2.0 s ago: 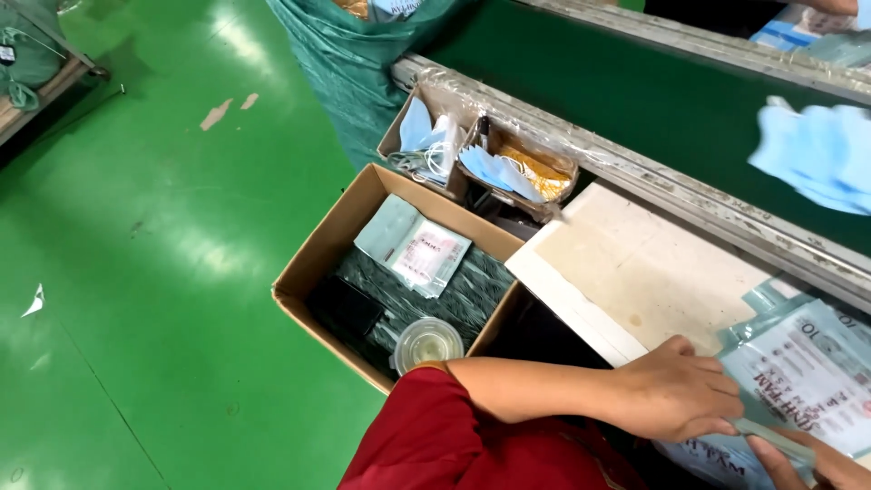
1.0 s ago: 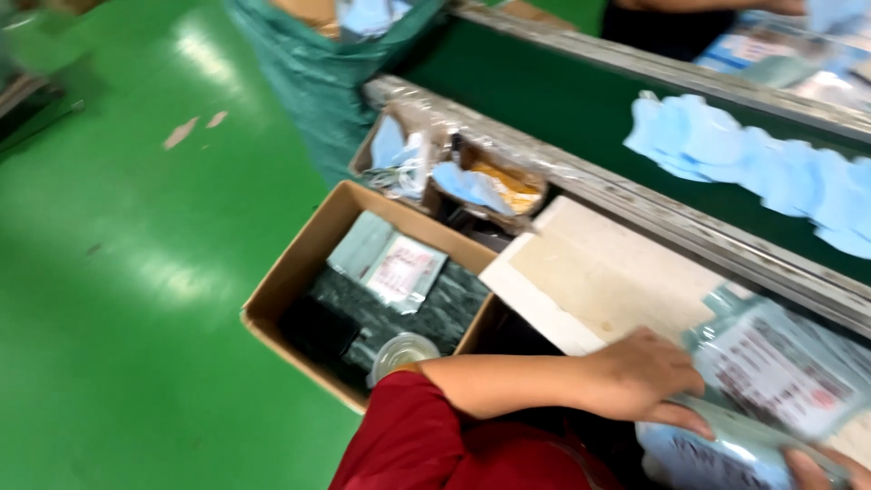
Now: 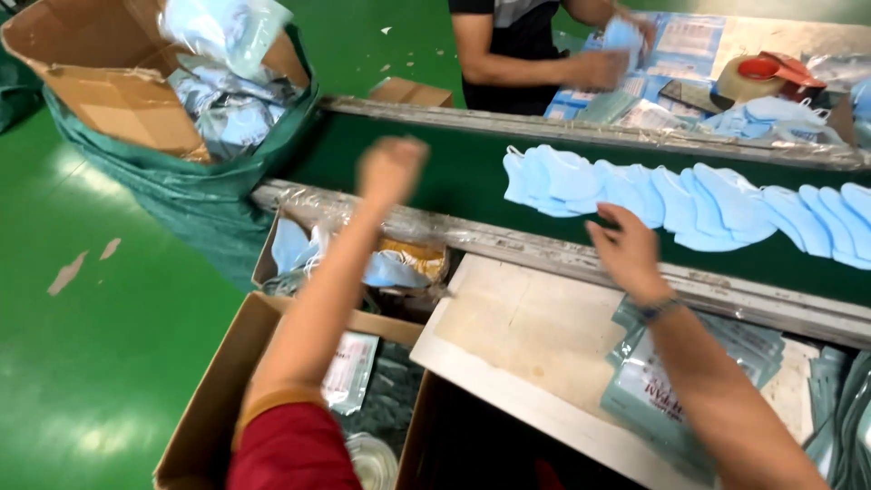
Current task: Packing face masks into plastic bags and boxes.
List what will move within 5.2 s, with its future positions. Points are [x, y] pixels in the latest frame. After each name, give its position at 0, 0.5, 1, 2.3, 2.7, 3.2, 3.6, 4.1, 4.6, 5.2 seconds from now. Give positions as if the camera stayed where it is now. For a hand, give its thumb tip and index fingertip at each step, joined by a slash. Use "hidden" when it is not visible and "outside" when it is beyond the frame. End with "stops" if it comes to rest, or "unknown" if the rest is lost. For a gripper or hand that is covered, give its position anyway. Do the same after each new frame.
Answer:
printed plastic bag filled with blue masks: [225, 30] [251, 71] stops
stack of blue face masks: [551, 180] [571, 179] [509, 291] [540, 383] [545, 409] [584, 404] [604, 487] outside [619, 422] [658, 414]
printed plastic mask bag: [674, 381] [674, 381] [674, 381] [674, 381] [674, 381] [674, 381] [693, 371] [699, 372] [682, 422] [650, 410]
left hand: [414, 143]/[407, 155] [563, 187]/[534, 161] [498, 301]/[483, 280] [538, 404]/[530, 346] [537, 397]/[539, 362] [554, 426]/[555, 388] [585, 471]/[604, 439] [604, 485]/[616, 477] [606, 420]/[611, 406] [612, 422]/[624, 428]
right hand: [590, 229]/[602, 207] [565, 221]/[583, 203] [625, 208]/[631, 207] [533, 405]/[547, 354] [558, 387]/[562, 372] [565, 431]/[567, 399] [663, 436]/[667, 433] [686, 423]/[689, 411] [672, 410]/[656, 397] [590, 463]/[582, 422]

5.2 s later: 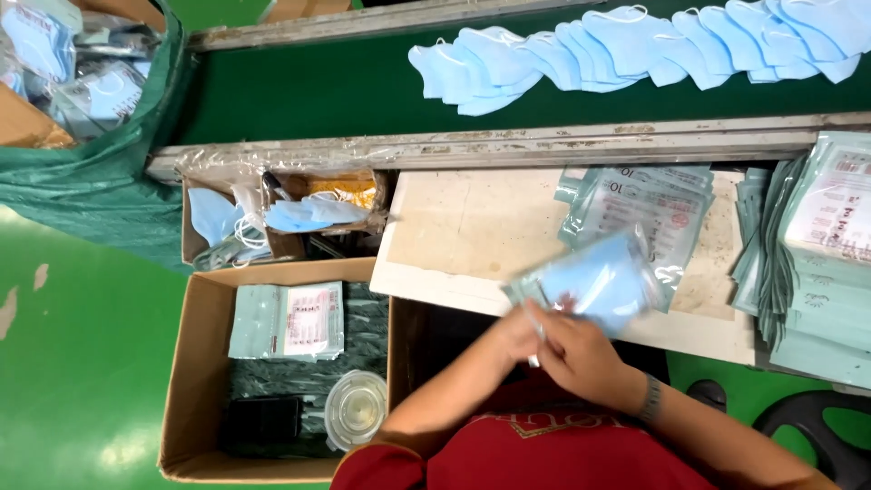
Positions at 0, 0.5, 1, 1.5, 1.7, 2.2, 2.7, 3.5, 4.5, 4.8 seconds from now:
stack of blue face masks: [596, 283] [599, 362] [611, 370] [611, 351] [602, 358] [541, 294] outside hidden hidden hidden
printed plastic mask bag: [588, 282] [598, 354] [608, 362] [610, 342] [601, 350] [537, 293] outside hidden hidden hidden
stack of blue face masks: [599, 52] [599, 52] [599, 52] [599, 52] [599, 52] [599, 52] [599, 52] [584, 27] [491, 266] [502, 276]
left hand: [563, 302]/[575, 304] [580, 333]/[573, 301] [582, 339]/[570, 333] [593, 331]/[582, 314] [582, 329]/[571, 322] [489, 249]/[500, 236] [437, 174]/[441, 165] [577, 62]/[534, 30] [505, 299]/[490, 237] [516, 300]/[500, 247]
right hand: [545, 346]/[531, 313] [600, 333]/[595, 323] [629, 328]/[623, 316] [628, 319]/[624, 307] [625, 322]/[617, 310] [648, 257]/[633, 256] [648, 98]/[675, 70] [615, 86]/[621, 82] [525, 299]/[522, 237] [521, 295]/[522, 253]

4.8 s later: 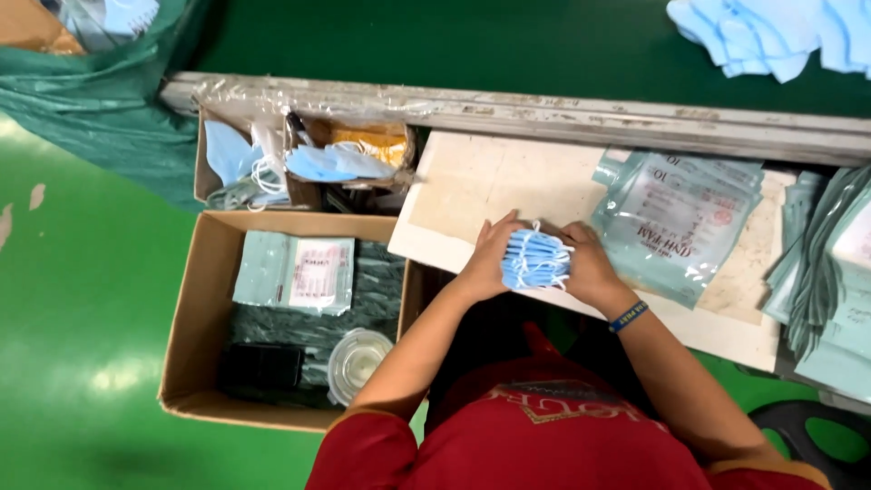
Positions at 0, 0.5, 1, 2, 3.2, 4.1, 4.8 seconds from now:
stack of blue face masks: [535, 259] [570, 260] [556, 273] [606, 277] [640, 334] outside hidden
printed plastic mask bag: [676, 225] [676, 225] [689, 220] [664, 255] [632, 327] outside hidden
stack of blue face masks: [742, 34] [742, 34] [742, 34] [742, 34] [742, 34] [742, 34] outside
left hand: [537, 281]/[525, 224] [542, 295]/[536, 230] [511, 289]/[526, 252] [581, 273]/[588, 249] [610, 310]/[601, 292] [397, 100]/[390, 92] [566, 23]/[526, 1]
right hand: [542, 276]/[547, 232] [554, 279]/[552, 248] [658, 286]/[663, 270] [620, 269]/[621, 241] [624, 312]/[639, 313] [605, 110]/[613, 87] [589, 59]/[626, 29]

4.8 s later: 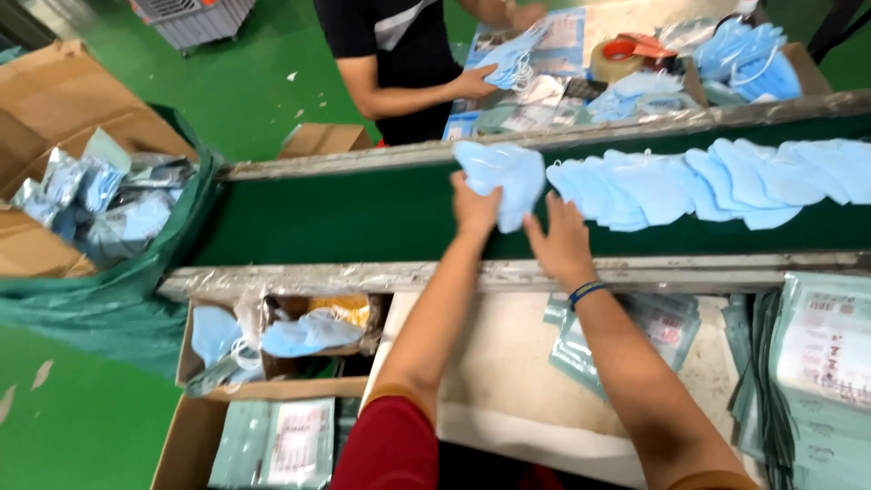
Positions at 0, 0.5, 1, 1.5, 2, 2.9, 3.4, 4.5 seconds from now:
stack of blue face masks: [501, 180] [493, 403] [505, 441] [546, 429] outside [537, 457] [558, 425] outside
printed plastic mask bag: [623, 343] [623, 343] [623, 343] [623, 343] [624, 362] [609, 447] [584, 418] outside
left hand: [502, 191]/[467, 175] [481, 395]/[477, 351] [514, 440]/[506, 369] [521, 447]/[512, 380] [553, 459]/[562, 405] [539, 441]/[544, 418] [552, 425]/[557, 403] outside
right hand: [524, 222]/[552, 195] [551, 427]/[530, 348] [509, 426]/[516, 382] [538, 435]/[532, 410] [612, 405]/[616, 410] [598, 419]/[585, 406] [547, 454]/[542, 413] outside/[596, 485]

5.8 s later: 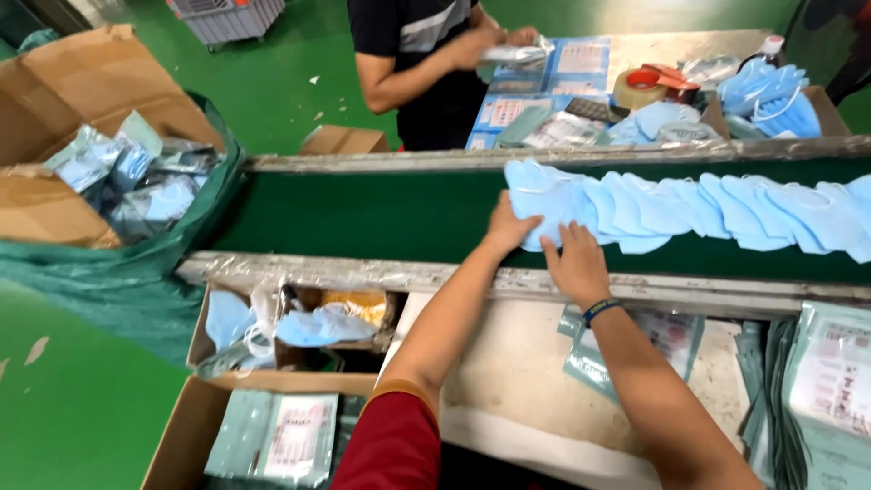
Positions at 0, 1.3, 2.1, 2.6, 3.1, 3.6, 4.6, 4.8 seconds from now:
stack of blue face masks: [547, 201] [504, 437] [552, 460] outside outside outside [604, 480] outside
printed plastic mask bag: [640, 354] [640, 354] [640, 354] [640, 354] [618, 369] [624, 432] [584, 486] outside
left hand: [538, 217]/[513, 194] [509, 434]/[498, 383] [535, 480]/[527, 426] [509, 466]/[515, 401] outside/[565, 456] [565, 489]/[572, 456] outside outside
right hand: [545, 239]/[566, 221] [535, 420]/[535, 396] [535, 450]/[538, 401] [615, 408]/[606, 395] [600, 426]/[603, 415] [614, 417]/[598, 408] outside outside/[586, 469]

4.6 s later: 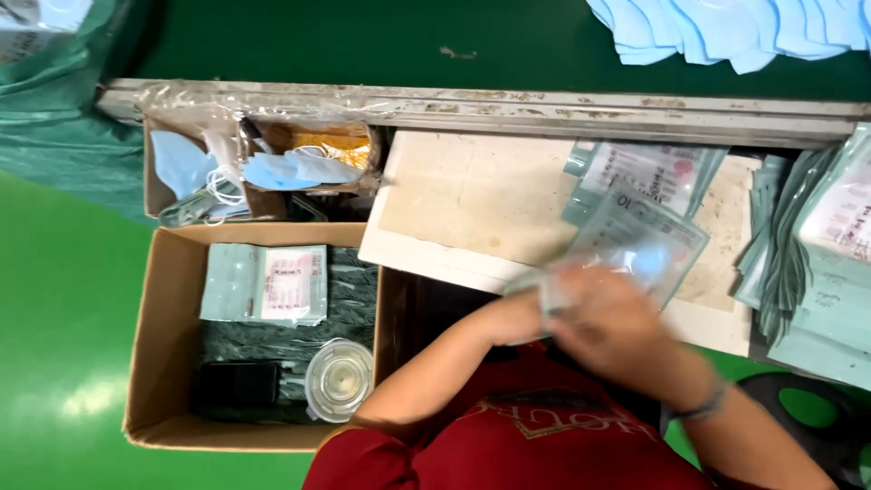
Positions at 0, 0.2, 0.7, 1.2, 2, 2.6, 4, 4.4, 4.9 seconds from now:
stack of blue face masks: [619, 269] [613, 300] [599, 306] hidden hidden hidden hidden hidden hidden
printed plastic mask bag: [599, 276] [612, 289] [596, 297] hidden hidden hidden hidden hidden hidden
stack of blue face masks: [660, 30] [660, 30] [660, 30] [660, 30] outside [580, 138] [511, 242] [554, 230] [544, 281]
printed plastic mask bag: [646, 238] [646, 238] [646, 238] [646, 238] [646, 238] [646, 238] [646, 238] [646, 238] [626, 234]
left hand: [575, 307]/[591, 291] [586, 305]/[583, 295] [571, 296]/[564, 288] [173, 28]/[193, 37] [696, 19]/outside [515, 179]/[495, 98] [498, 250]/[495, 205] [500, 286]/[494, 197] [492, 285]/[503, 234]
right hand: [556, 319]/[550, 293] [606, 291]/[600, 263] [637, 274]/[642, 268] [638, 178]/[635, 163] [679, 61]/[697, 46] [570, 206]/[557, 137] [513, 256]/[522, 218] [511, 260]/[504, 242] [602, 291]/[606, 277]

